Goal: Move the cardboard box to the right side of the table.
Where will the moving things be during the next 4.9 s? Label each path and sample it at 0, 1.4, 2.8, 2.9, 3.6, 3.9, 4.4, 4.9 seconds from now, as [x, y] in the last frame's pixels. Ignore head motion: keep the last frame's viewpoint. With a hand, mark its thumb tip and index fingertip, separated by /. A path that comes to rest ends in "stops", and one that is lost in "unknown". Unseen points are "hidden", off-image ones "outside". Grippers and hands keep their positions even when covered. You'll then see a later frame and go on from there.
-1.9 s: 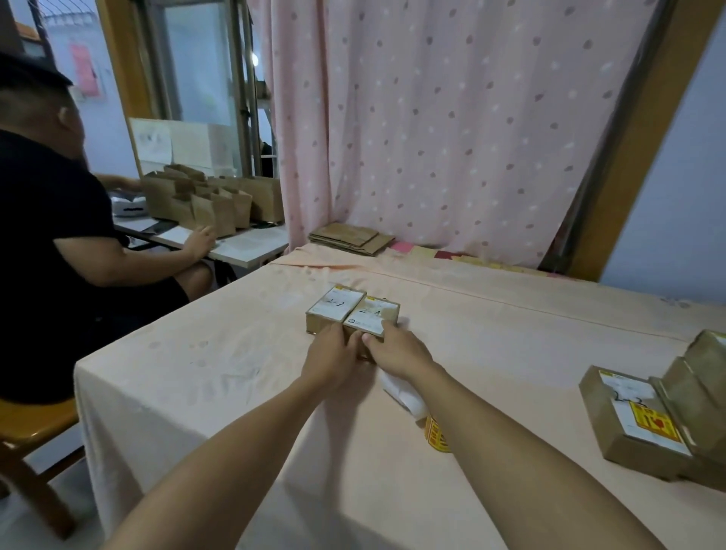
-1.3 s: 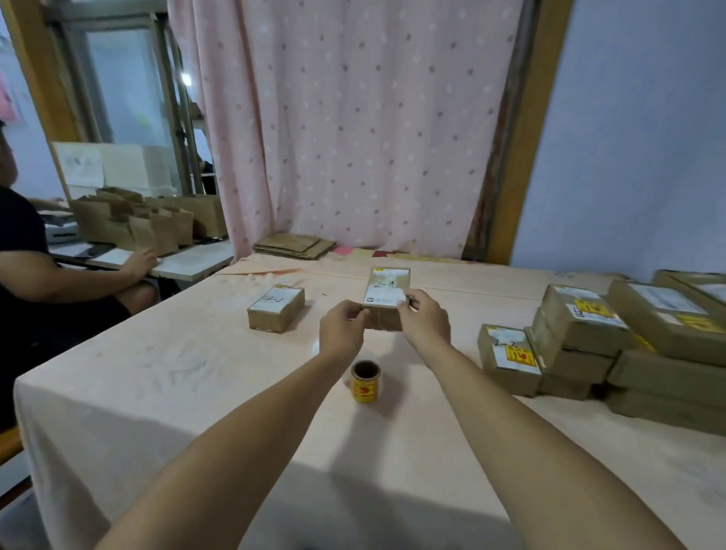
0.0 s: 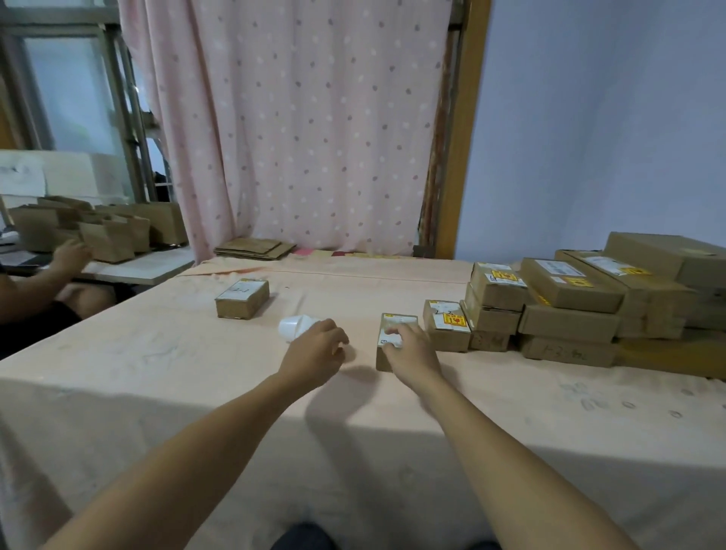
roll of yellow stickers: hidden [338, 342] [326, 342] [325, 343] [321, 350] stops
yellow and red sticker: hidden hidden [383, 323] [385, 323] [401, 332] [401, 335] [402, 338] [407, 329]
left hand: [337, 347]/[345, 340] [341, 345]/[343, 338] [332, 339]/[330, 335] [342, 332]/[341, 335] [383, 333]/[385, 329] [386, 335]/[391, 331] [383, 332]/[378, 330] [377, 336]/[383, 339]
right hand: [389, 344]/[386, 333] [345, 340]/[349, 335] [392, 321]/[392, 322] [394, 323]/[399, 317] [406, 330]/[405, 324] [407, 334]/[406, 328] [412, 331]/[413, 331] [416, 338]/[422, 337]

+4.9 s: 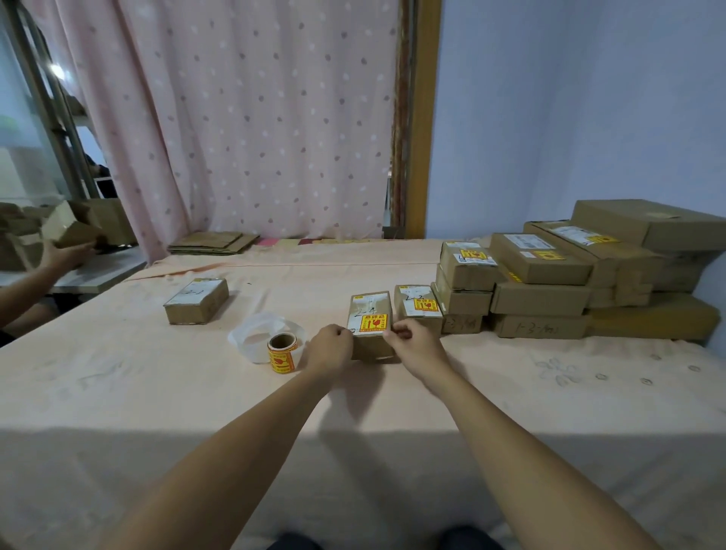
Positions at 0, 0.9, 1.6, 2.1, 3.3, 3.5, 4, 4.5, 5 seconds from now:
small cardboard box with white label: [371, 324] [425, 294] stops
small cardboard box marked 2-2: [196, 301] [196, 301] [196, 301] [196, 301] [194, 293] [193, 291] [236, 253] [337, 278] [372, 319]
yellow and red sticker: [373, 322] [432, 290] stops
left hand: [343, 332]/[350, 334] [410, 315]/[423, 301] [408, 315]/[403, 301] [342, 293]/[336, 282] [172, 299]/[176, 312] [172, 299]/[174, 302] [222, 263]/[216, 268] [321, 285]/[322, 293] [356, 325]/[347, 339]
right hand: [385, 330]/[391, 328] [443, 320]/[449, 300] [433, 333]/[435, 313] [362, 291]/[372, 286] [188, 300]/[202, 308] [189, 299]/[199, 303] [250, 262]/[252, 262] [353, 288]/[355, 300] [390, 329]/[391, 343]

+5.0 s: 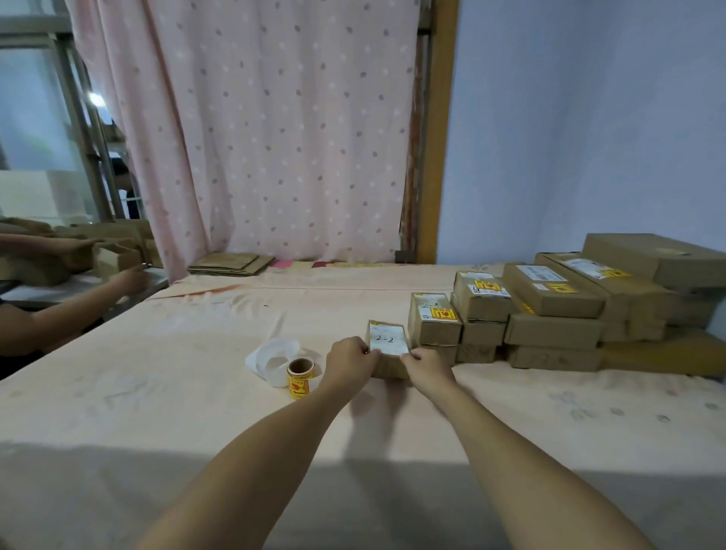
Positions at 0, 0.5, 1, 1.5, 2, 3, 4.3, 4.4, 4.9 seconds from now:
small cardboard box marked 2-2: [388, 347] [385, 362] [373, 364] [374, 359] stops
roll of yellow stickers: [301, 378] [301, 378] [299, 384] [299, 380] [316, 343] [312, 354] [304, 378] [306, 383] [311, 383]
yellow and red sticker: hidden hidden hidden hidden hidden hidden [366, 347] [367, 351] [387, 348]
left hand: [372, 353]/[363, 365] [364, 372]/[363, 384] [289, 365]/[297, 357] [280, 383]/[284, 385] [321, 342]/[315, 346] [321, 356]/[319, 356] [299, 375]/[313, 362] [303, 381]/[318, 368] [324, 359]/[323, 371]
right hand: [405, 357]/[406, 371] [403, 370]/[400, 376] [384, 353]/[382, 346] [370, 362]/[368, 356] [317, 351]/[327, 341] [322, 349]/[333, 347] [378, 347]/[375, 346] [379, 351]/[375, 347] [401, 340]/[397, 337]

